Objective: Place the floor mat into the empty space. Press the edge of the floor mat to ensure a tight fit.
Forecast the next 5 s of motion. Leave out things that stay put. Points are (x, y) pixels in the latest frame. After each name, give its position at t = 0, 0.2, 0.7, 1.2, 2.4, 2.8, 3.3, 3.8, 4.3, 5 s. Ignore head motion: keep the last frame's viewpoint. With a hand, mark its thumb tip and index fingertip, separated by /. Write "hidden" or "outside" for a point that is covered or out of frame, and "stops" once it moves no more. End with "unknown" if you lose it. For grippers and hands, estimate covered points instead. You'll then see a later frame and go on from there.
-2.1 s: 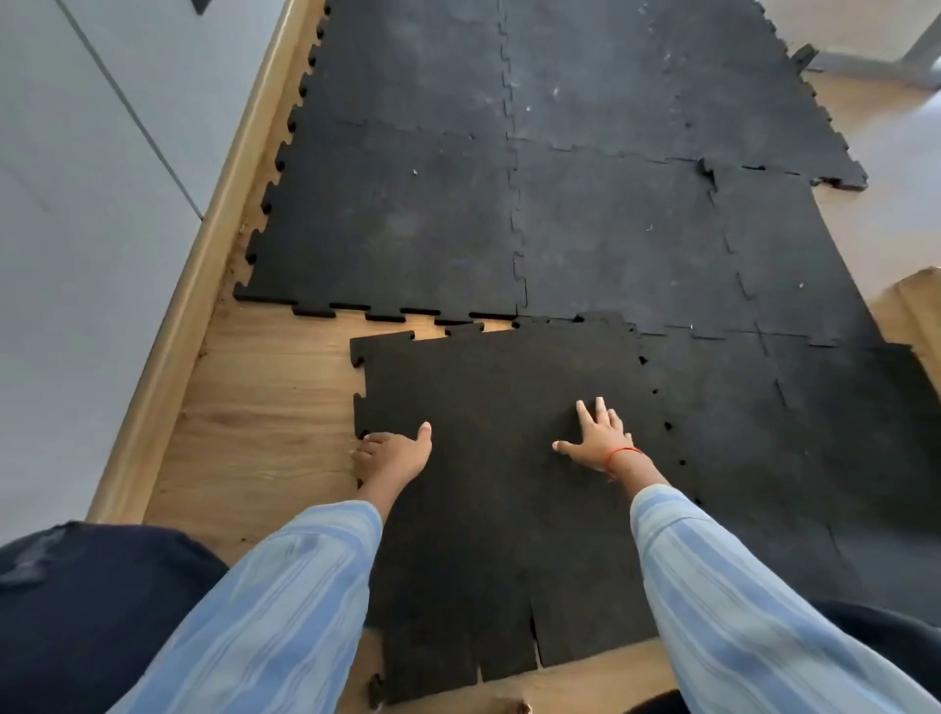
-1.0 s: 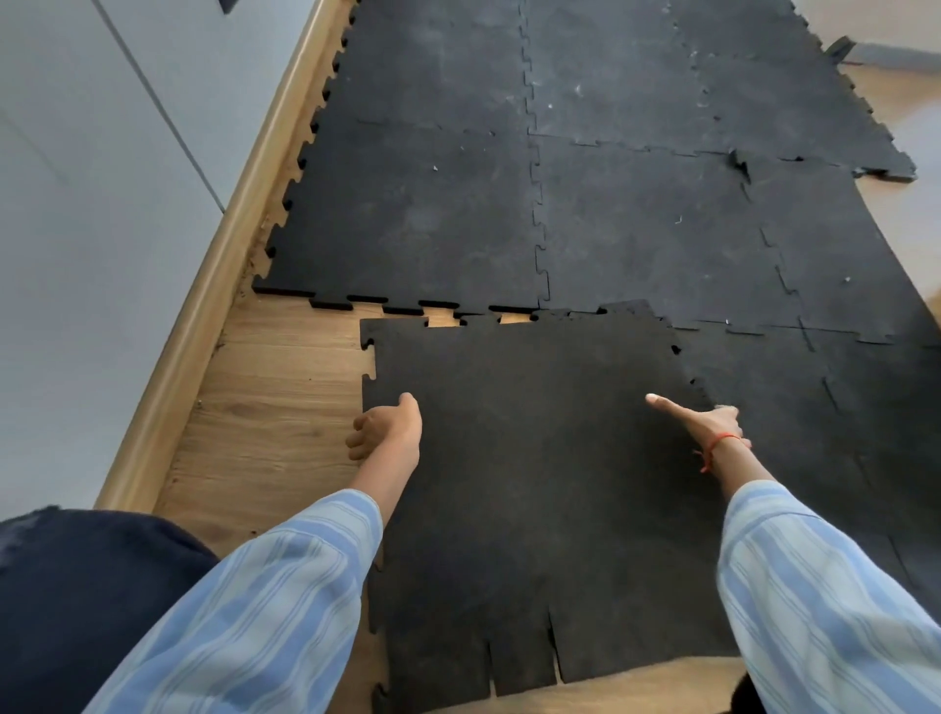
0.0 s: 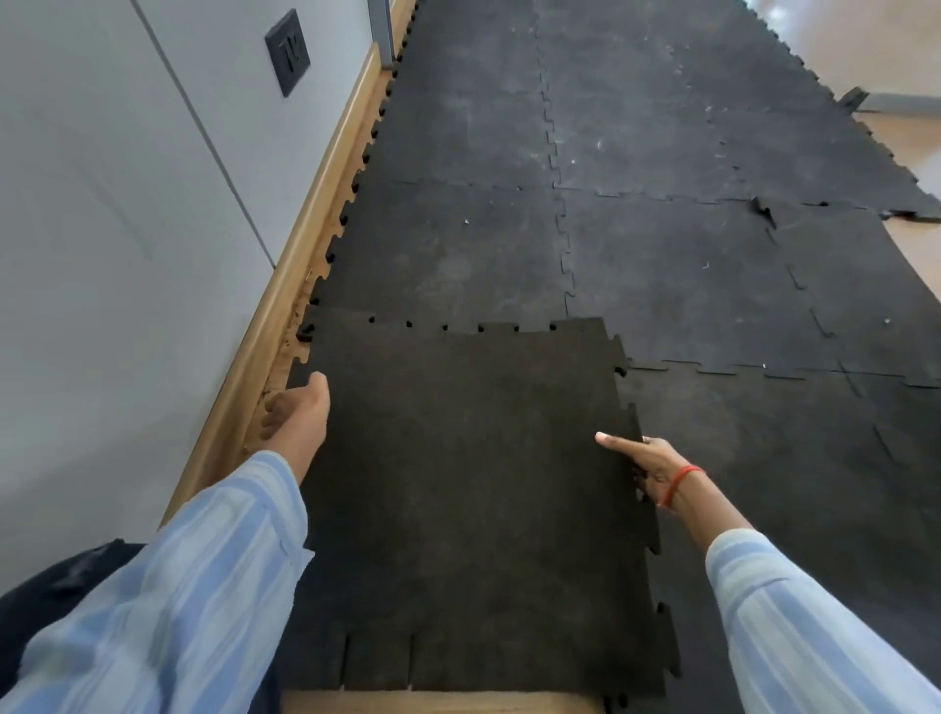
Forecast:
black interlocking floor mat tile: (463, 480) (452, 483) (446, 482) (438, 479) (423, 470) stops
left hand: (313, 373)/(275, 399) (325, 386)/(295, 407) (438, 390)/(393, 347) (419, 385)/(379, 333) (374, 382)/(330, 331) (389, 383)/(351, 337) (391, 379)/(349, 337) (438, 386)/(406, 341) (501, 404)/(475, 353) (523, 421)/(504, 373)
right hand: (586, 435)/(605, 441) (583, 454)/(591, 456) (575, 453)/(614, 450) (554, 441)/(599, 434) (471, 412)/(502, 348) (472, 414)/(506, 345) (470, 412)/(497, 352) (471, 414)/(498, 350) (513, 416)/(553, 356) (528, 426)/(577, 382)

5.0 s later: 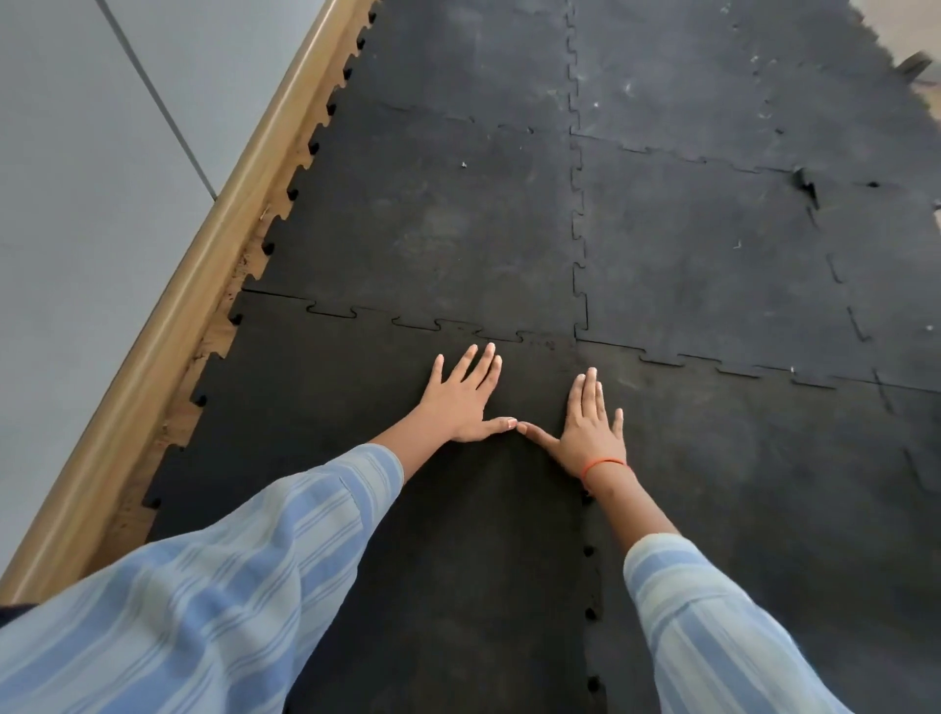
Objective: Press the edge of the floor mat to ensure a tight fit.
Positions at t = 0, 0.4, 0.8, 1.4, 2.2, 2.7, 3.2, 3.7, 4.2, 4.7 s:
left hand: (513, 418)/(495, 356) (512, 406)/(505, 356) (517, 406)/(513, 362) (572, 450)/(584, 409) (579, 530)/(573, 415) (582, 533)/(575, 416) (582, 535)/(576, 416) (580, 533)/(576, 417) (565, 483)/(549, 395) (546, 439)/(538, 382)
right hand: (518, 425)/(581, 375) (524, 422)/(579, 378) (572, 462)/(591, 425) (574, 503)/(599, 465) (590, 590)/(626, 535) (589, 686)/(629, 555) outside/(628, 560) outside/(612, 581) (574, 598)/(582, 544) (565, 472)/(585, 434)

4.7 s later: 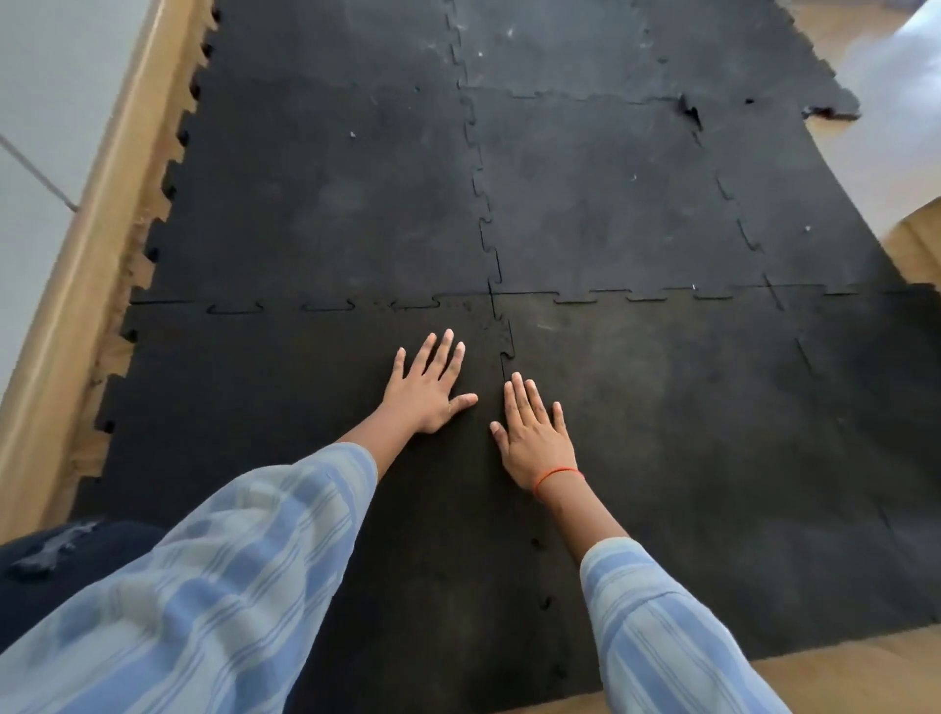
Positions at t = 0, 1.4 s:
left hand: (474, 394)/(460, 342) (299, 352)/(209, 299)
right hand: (496, 420)/(511, 382) (346, 354)/(357, 310)

